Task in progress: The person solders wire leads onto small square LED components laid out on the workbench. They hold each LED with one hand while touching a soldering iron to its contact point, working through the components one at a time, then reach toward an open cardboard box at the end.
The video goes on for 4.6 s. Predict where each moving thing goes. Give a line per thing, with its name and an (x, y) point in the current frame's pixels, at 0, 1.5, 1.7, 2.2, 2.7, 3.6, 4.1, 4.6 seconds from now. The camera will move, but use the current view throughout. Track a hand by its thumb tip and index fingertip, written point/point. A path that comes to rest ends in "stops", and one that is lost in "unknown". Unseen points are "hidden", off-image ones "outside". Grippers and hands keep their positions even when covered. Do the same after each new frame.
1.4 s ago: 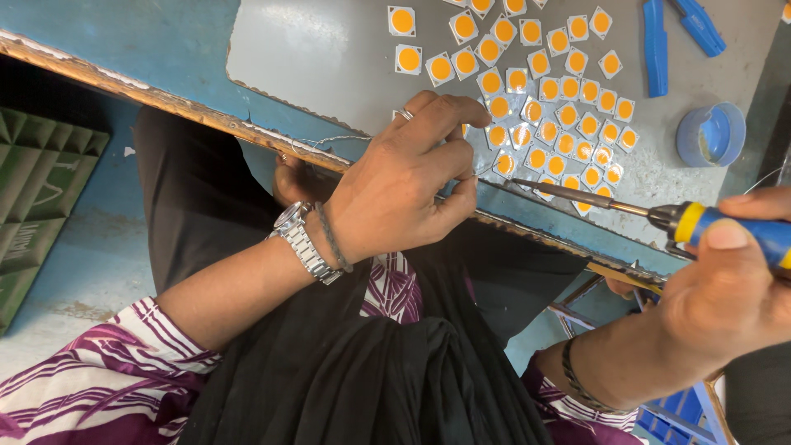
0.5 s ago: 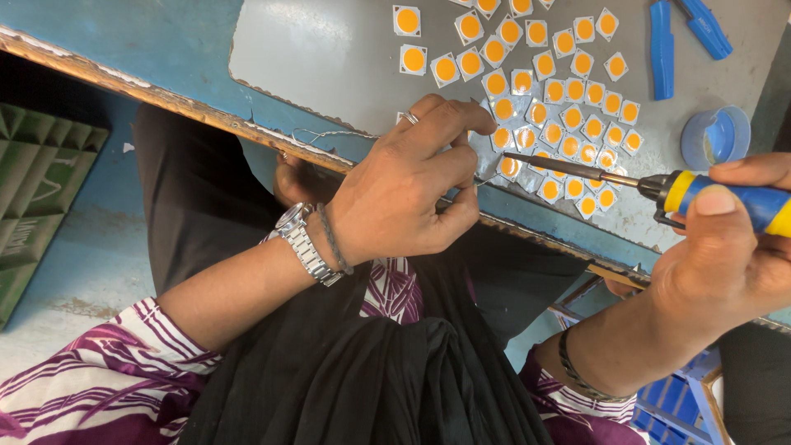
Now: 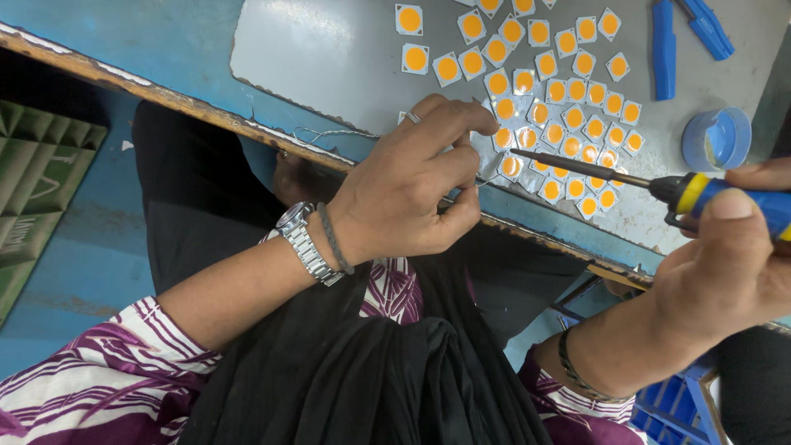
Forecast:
blue and yellow soldering iron: (690, 194) (692, 171) (694, 170) (697, 190) (686, 200) (674, 200) (674, 190) (654, 187)
thin silver solder wire: (481, 183) (481, 185) (482, 184) (484, 165) (486, 162) (489, 163) (472, 143) (474, 143)
left hand: (466, 187)/(455, 182) (466, 188)/(456, 183) (467, 187)/(456, 181) (475, 170)/(463, 167) (475, 169)/(462, 166) (479, 169)/(465, 166) (458, 153)/(450, 151) (459, 155)/(450, 153)
right hand: (713, 201)/(720, 189) (730, 174)/(728, 166) (737, 182)/(732, 173) (742, 195)/(738, 185) (732, 201)/(728, 195) (719, 203)/(725, 194) (715, 193)/(716, 189) (694, 189)/(704, 187)

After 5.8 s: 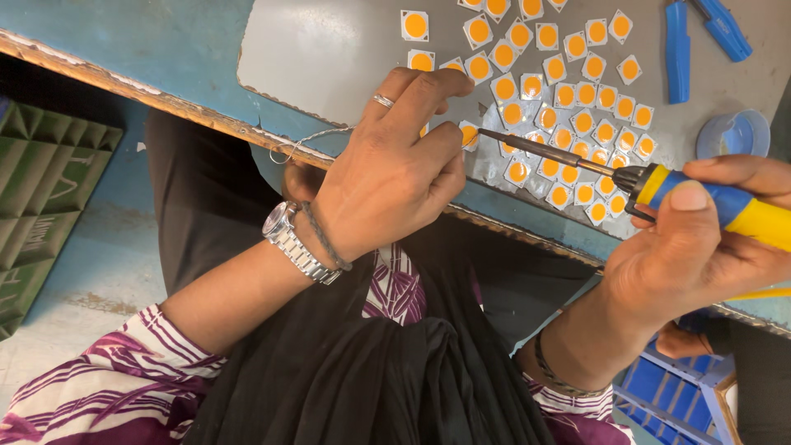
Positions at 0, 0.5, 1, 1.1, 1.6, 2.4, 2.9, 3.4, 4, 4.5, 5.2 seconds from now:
blue and yellow soldering iron: (651, 187) (659, 183) (647, 182) (648, 184) (677, 196) (672, 207) (635, 201) (635, 202) (646, 199) (638, 196) (660, 203)
thin silver solder wire: (465, 147) (463, 155) (453, 135) (454, 135) (449, 145) (417, 114) (425, 115) (429, 115) (439, 153) (442, 150) (429, 136)
left hand: (449, 153)/(436, 157) (452, 156)/(439, 156) (451, 138)/(439, 136) (451, 141)/(438, 139) (435, 144)/(430, 145) (407, 121)/(398, 121) (412, 125)/(400, 129) (416, 126)/(404, 130) (423, 156)/(400, 166) (418, 152)/(406, 158) (418, 141)/(411, 139)
right hand: (699, 187)/(710, 189) (707, 181)/(714, 183) (691, 183)/(699, 181) (695, 187)/(698, 185) (724, 201)/(731, 200) (724, 214)/(742, 204) (681, 206)/(695, 199) (680, 208)/(690, 195) (688, 205)/(705, 194) (687, 199)/(687, 188) (706, 208)/(717, 195)

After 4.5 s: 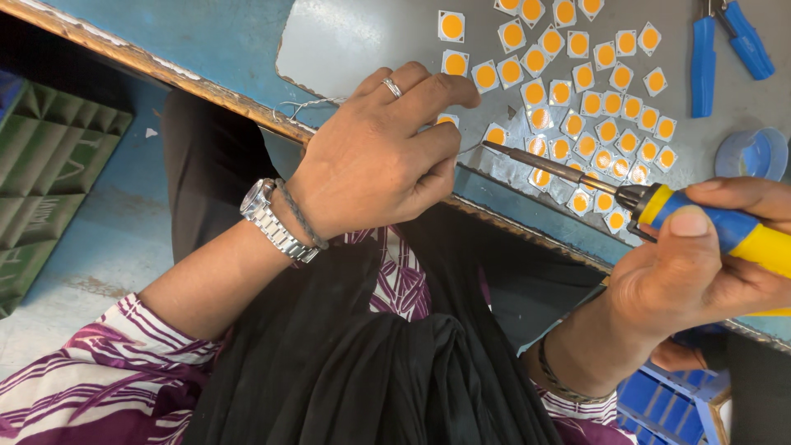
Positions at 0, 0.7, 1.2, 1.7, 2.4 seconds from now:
blue and yellow soldering iron: (654, 206) (676, 214) (746, 245) (634, 249) (567, 252)
thin silver solder wire: (461, 151) (450, 136) (428, 87) (390, 61) (290, 117)
left hand: (437, 151)/(425, 156) (439, 140)/(433, 137) (420, 94)/(415, 88) (385, 66)/(382, 60) (291, 116)/(281, 107)
right hand: (704, 211)/(703, 200) (723, 220)/(733, 209) (778, 279)/(751, 257) (765, 305)/(758, 305) (582, 258)/(551, 250)

